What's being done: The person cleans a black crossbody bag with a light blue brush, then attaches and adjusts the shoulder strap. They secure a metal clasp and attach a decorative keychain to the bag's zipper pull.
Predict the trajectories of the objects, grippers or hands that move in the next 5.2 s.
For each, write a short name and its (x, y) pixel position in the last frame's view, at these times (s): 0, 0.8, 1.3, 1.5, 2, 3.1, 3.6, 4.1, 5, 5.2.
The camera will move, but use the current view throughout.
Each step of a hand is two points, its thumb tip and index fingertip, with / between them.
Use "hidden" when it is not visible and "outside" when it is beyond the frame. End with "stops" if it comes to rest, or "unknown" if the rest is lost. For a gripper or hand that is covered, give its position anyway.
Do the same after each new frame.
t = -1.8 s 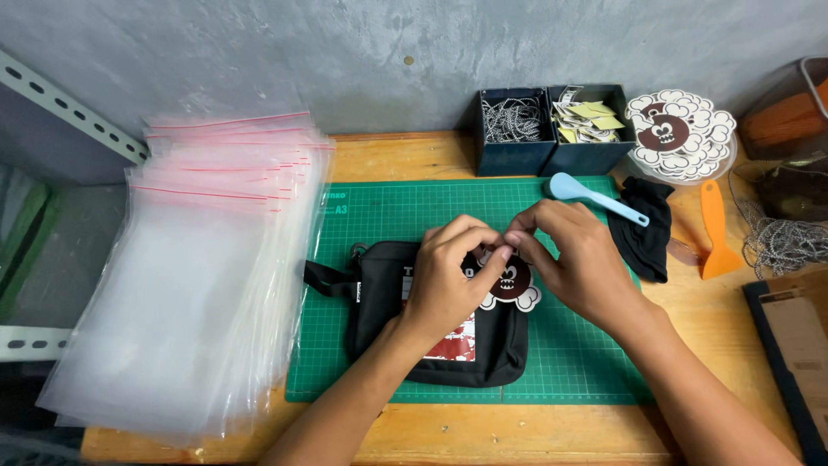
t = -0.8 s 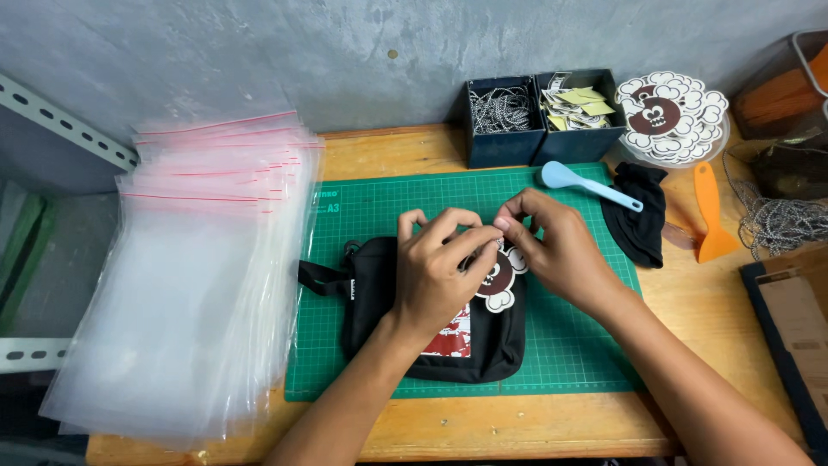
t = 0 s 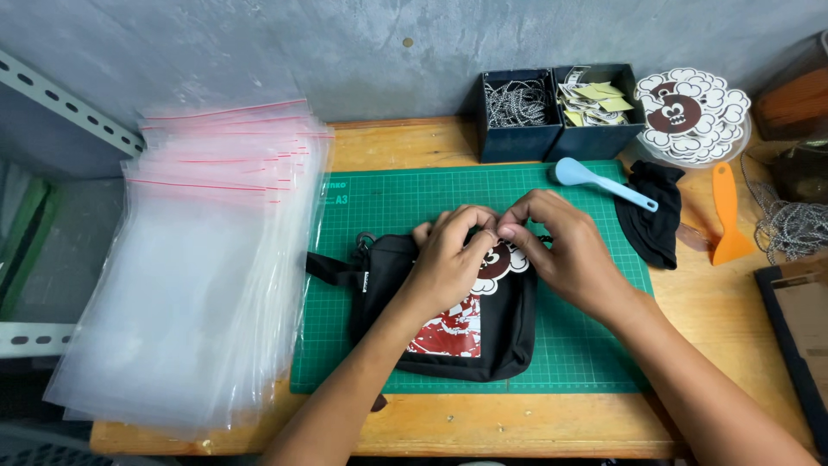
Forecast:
right hand: (502, 229)/(507, 231) (503, 239)/(508, 236) (501, 235)/(503, 233) (503, 237)/(503, 235) (508, 235)/(509, 230) (510, 235)/(511, 236) (513, 240)/(516, 240) (517, 238)/(518, 239) (513, 230)/(514, 237) (511, 230)/(510, 239)

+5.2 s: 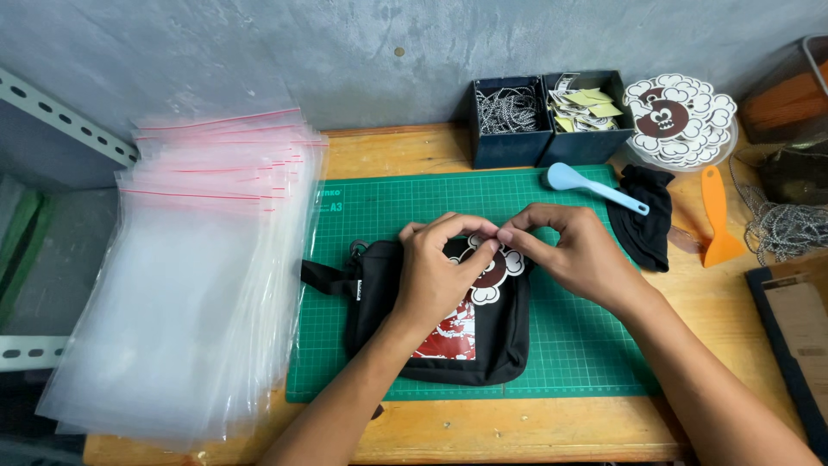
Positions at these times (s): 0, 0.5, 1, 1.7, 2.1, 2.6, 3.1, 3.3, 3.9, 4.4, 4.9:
skull and crossbones keychain: (489, 269) (490, 269) (490, 269) (491, 270) (475, 279) (471, 289) stops
black crossbody bag with red print: (439, 312) (439, 312) (439, 312) (439, 312) (436, 313) (433, 308) (409, 319) (633, 384) stops
clear plastic zip bag: (159, 303) (159, 303) (159, 303) (159, 303) (159, 303) (159, 303) (159, 303) (159, 303) (159, 303) (397, 199) (459, 175)
left hand: (494, 247)/(499, 233) (495, 244)/(495, 232) (488, 231)/(488, 229) (492, 241)/(490, 236) (431, 260)/(420, 242) (423, 232)/(407, 234) (407, 223)/(399, 230) (441, 224)/(434, 226) (450, 205)/(447, 206) (455, 216)/(458, 217) (474, 203)/(482, 202)
right hand: (504, 235)/(503, 244) (504, 234)/(503, 241) (504, 236)/(500, 240) (502, 246)/(505, 247) (492, 278)/(490, 241) (507, 313)/(486, 232) (491, 348)/(464, 234) (520, 354)/(496, 243) (584, 246)/(584, 246) (502, 163)/(506, 151) (575, 188)/(599, 173)

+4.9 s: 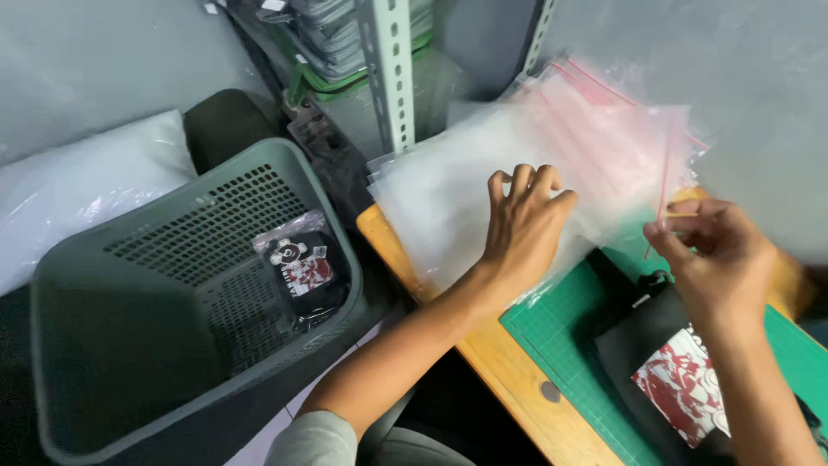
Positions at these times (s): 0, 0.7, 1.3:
black crossbody bag with red print: (686, 382) (686, 382) (523, 314)
clear plastic zip bag: (556, 181) (424, 209) (374, 218)
left hand: (552, 216)/(561, 216) (495, 241)/(501, 234) (442, 236)/(431, 192)
right hand: (651, 225)/(679, 217) (533, 280)/(532, 236) (503, 271)/(518, 220)

